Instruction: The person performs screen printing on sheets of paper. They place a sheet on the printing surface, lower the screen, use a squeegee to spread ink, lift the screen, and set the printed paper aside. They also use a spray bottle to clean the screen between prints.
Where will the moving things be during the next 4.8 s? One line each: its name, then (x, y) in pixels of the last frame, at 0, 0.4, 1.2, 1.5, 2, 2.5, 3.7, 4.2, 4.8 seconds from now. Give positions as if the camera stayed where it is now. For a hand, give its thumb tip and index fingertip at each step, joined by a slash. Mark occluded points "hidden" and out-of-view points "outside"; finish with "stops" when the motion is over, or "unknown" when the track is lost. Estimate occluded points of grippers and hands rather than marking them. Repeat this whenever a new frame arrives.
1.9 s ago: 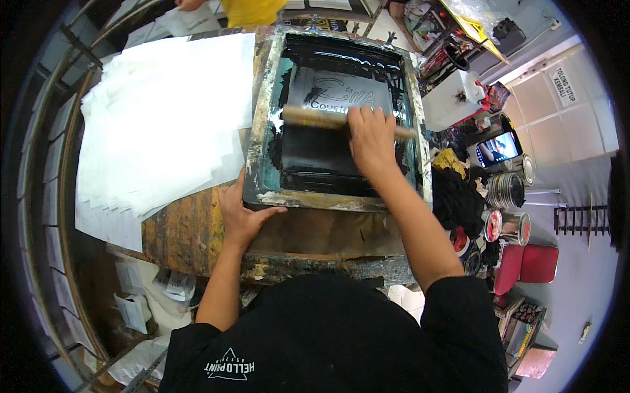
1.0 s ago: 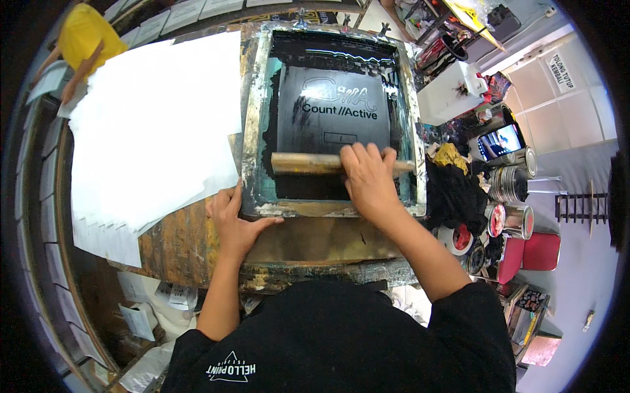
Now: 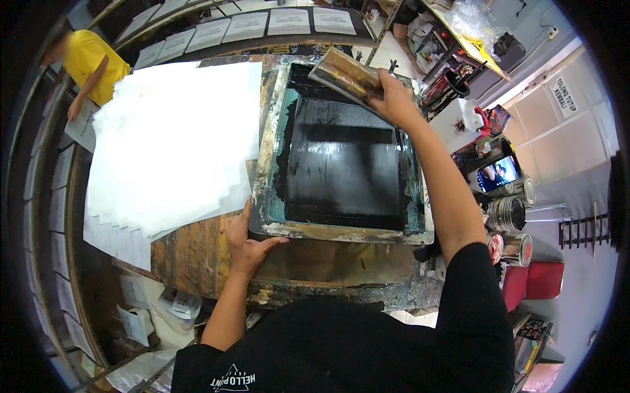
wooden squeegee: (358, 84) (360, 206) (411, 65) (406, 66) (394, 66) (387, 66) (410, 58) (413, 68) (413, 64)
screen printing frame: (345, 152) (345, 155) (379, 100) (377, 98) (370, 90) (365, 85) (374, 95) (390, 103) (395, 100)
red and black printed sheet: hidden hidden (343, 159) (344, 158) (178, 286) outside hidden hidden hidden
white paper sheet: hidden hidden hidden hidden hidden hidden (215, 151) (207, 147) (312, 156)
left hand: (288, 242)/(250, 198) (285, 230)/(248, 193) (300, 204)/(284, 192) (296, 170)/(286, 166) (146, 338)/(149, 333) outside (247, 177)/(238, 159) (206, 123)/(220, 127) (337, 186)/(327, 152)
right hand: (370, 100)/(378, 84) (355, 223)/(366, 203) (396, 54)/(431, 82) (386, 47)/(420, 80) unknown

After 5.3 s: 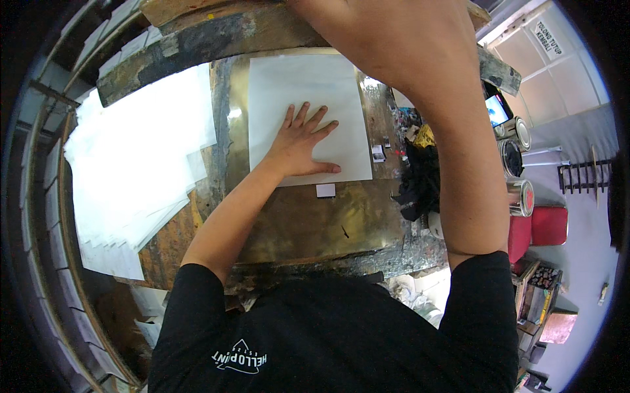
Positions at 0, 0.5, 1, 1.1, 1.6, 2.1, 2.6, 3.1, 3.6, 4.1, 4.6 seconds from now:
wooden squeegee: (305, 5) outside outside outside (322, 144) (304, 42) (305, 74) (319, 156) (309, 146) (303, 55) (320, 110)
screen printing frame: (305, 29) (301, 26) (304, 40) (310, 33) (306, 115) (298, 114) (298, 118) (302, 116) stops
left hand: (337, 173)/(334, 122) (331, 165)/(318, 118) (308, 174)/(286, 133) (291, 155)/(254, 117) (259, 219)/(217, 181) (264, 229)/(217, 187) (261, 224)/(216, 186) (262, 217)/(220, 184) (262, 226)/(222, 190) (260, 232)/(217, 192) (260, 218)/(212, 182)
right hand: outside outside outside/(345, 2) outside (334, 154)/(327, 134) (313, 43)/(305, 34) (313, 74)/(306, 65) (335, 164)/(324, 147) (323, 149)/(311, 137) (310, 58)/(303, 45) (335, 125)/(333, 100)

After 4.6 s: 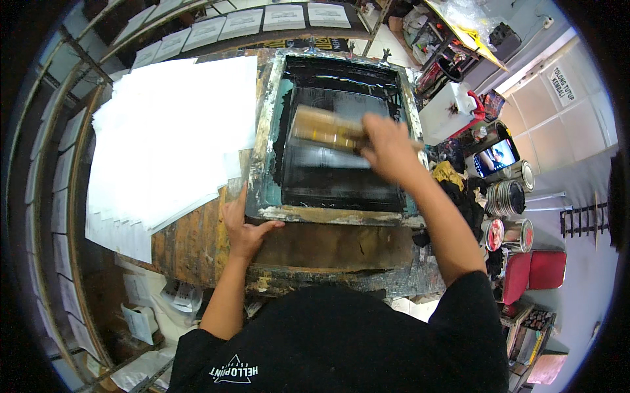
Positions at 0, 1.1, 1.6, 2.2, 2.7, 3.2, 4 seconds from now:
wooden squeegee: (354, 135) hidden (385, 35) (385, 47) (393, 43) (401, 24) (402, 47)
screen printing frame: (340, 136) (367, 56) (360, 75) (342, 79) (346, 74) (355, 53) (394, 74)
white paper sheet: hidden (339, 148) (285, 144) (162, 185) (141, 187) stops
white paper sheet: hidden hidden hidden hidden hidden (212, 132) (343, 144)
left hand: (283, 224)/(245, 182) (302, 88)/(298, 81) (208, 105)/(207, 109) (100, 214)/(102, 216) (217, 172)/(210, 146) (251, 131)/(250, 123) (382, 235)/(376, 178)
right hand: (365, 150)/(367, 128) outside/(420, 37) (375, 25)/(410, 43) (404, 44)/(428, 35) (393, 43)/(417, 34) (383, 21)/(416, 31) (381, 18)/(415, 55)

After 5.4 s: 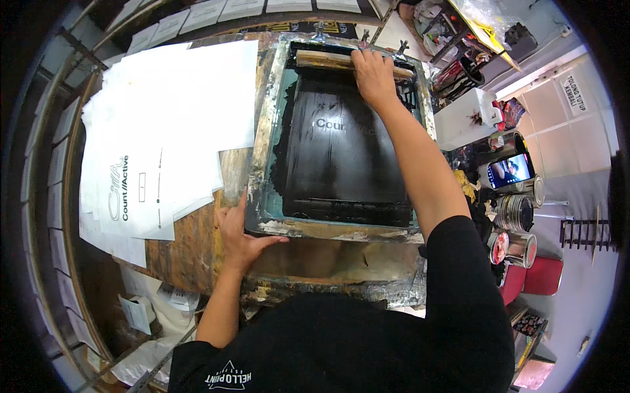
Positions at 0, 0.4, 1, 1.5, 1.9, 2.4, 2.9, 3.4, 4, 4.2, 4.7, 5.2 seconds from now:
wooden squeegee: (355, 65) (355, 102) (358, 177) (348, 159) (352, 78) (359, 161) (416, 67) (388, 52) (413, 34) (431, 44) (423, 69) (432, 93)
screen printing frame: (343, 138) (344, 143) (347, 141) (344, 141) (343, 142) (351, 141) (387, 108) (408, 85) (396, 79) (373, 88) (360, 104) (383, 124)
white paper sheet: hidden hidden hidden hidden hidden hidden (368, 192) (344, 145) (282, 139) (217, 168) (157, 198) (148, 205)
left hand: (285, 242)/(245, 191) (285, 237)/(246, 189) (284, 231)/(248, 189) (282, 239)/(248, 193) (280, 244)/(244, 196) (280, 231)/(238, 187) (204, 112)/(206, 82) (303, 76)/(300, 68) (190, 112)/(190, 114) (133, 187)/(135, 188) (109, 245)/(108, 248) (366, 211)/(383, 104)
right hand: (359, 70)/(354, 60) (363, 109)/(358, 100) (368, 196)/(367, 172) (361, 167)/(355, 151) (360, 80)/(354, 69) (370, 171)/(368, 148) (419, 72)/(454, 86) (431, 15)/(473, 70) (414, 13)/(456, 57) (427, 47)/(456, 47) (438, 82)/(454, 57) (433, 116)/(451, 75)

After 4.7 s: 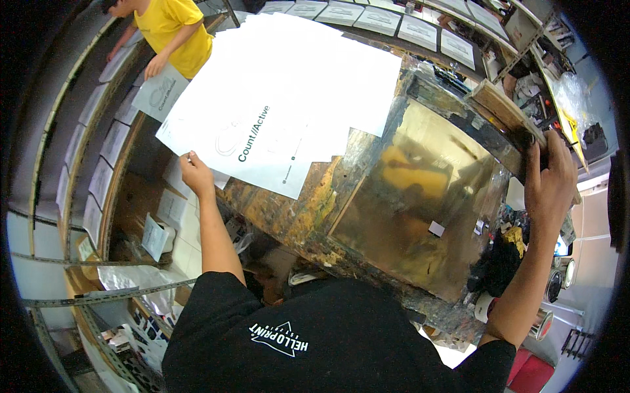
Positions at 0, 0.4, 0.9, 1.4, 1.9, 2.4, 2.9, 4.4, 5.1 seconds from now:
wooden squeegee: (527, 133) (529, 149) (479, 214) stops
screen printing frame: (487, 138) (501, 153) (500, 186) (502, 177) (485, 171) (481, 169) (477, 162) (508, 178) (506, 172)
black cloth rag: (494, 270) (494, 270) (494, 270) (506, 279) (421, 261) (433, 275) (438, 276) (500, 277) (507, 270)
left hand: (194, 151)/(189, 153) (476, 203)/(517, 133) (455, 213)/(476, 168) (456, 211)/(475, 164) (448, 227)/(454, 187) (442, 231)/(449, 191) (453, 224)/(454, 197) (463, 206)/(483, 158) (464, 207)/(484, 161)
right hand: (536, 141)/(547, 130) (528, 160)/(544, 138) (468, 290)/(478, 280) (517, 309)/(524, 309) (473, 242)/(465, 234) (480, 253)/(474, 243) (481, 253)/(474, 241) (522, 288)/(530, 281) (512, 295)/(533, 271)

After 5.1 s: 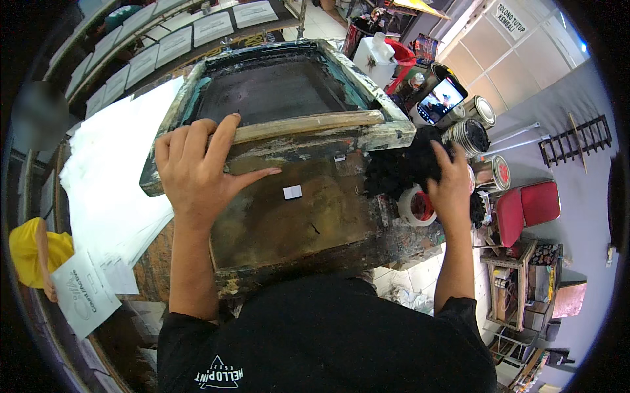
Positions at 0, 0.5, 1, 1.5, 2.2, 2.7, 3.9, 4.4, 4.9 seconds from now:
wooden squeegee: (300, 126) (300, 126) (279, 50) (280, 14) (266, 17) (270, 2) (281, 5) (288, 142) (298, 145)
screen printing frame: (278, 98) (267, 96) (230, 87) (222, 56) (233, 50) (224, 32) (230, 39) (258, 118) (266, 122)
white paper sheet: hidden hidden hidden (137, 187) (218, 151) (271, 127) (274, 131) hidden hidden
black cloth rag: (404, 165) (400, 175) (380, 177) stops
left hand: (265, 168)/(234, 118) (275, 170)/(241, 117) (268, 131)/(245, 51) (170, 183)/(156, 169) (257, 156)/(247, 139) (322, 154)/(316, 132) (282, 175)/(270, 149) (220, 209)/(183, 176) (238, 228)/(196, 195)
right hand: (432, 180)/(434, 144) (428, 172)/(431, 162) (255, 88)/(274, 63) (238, 20)/(271, 2) (218, 27)/(260, 10) outside/(260, 6) outside/(260, 4) (279, 159)/(277, 129) (302, 149)/(292, 130)

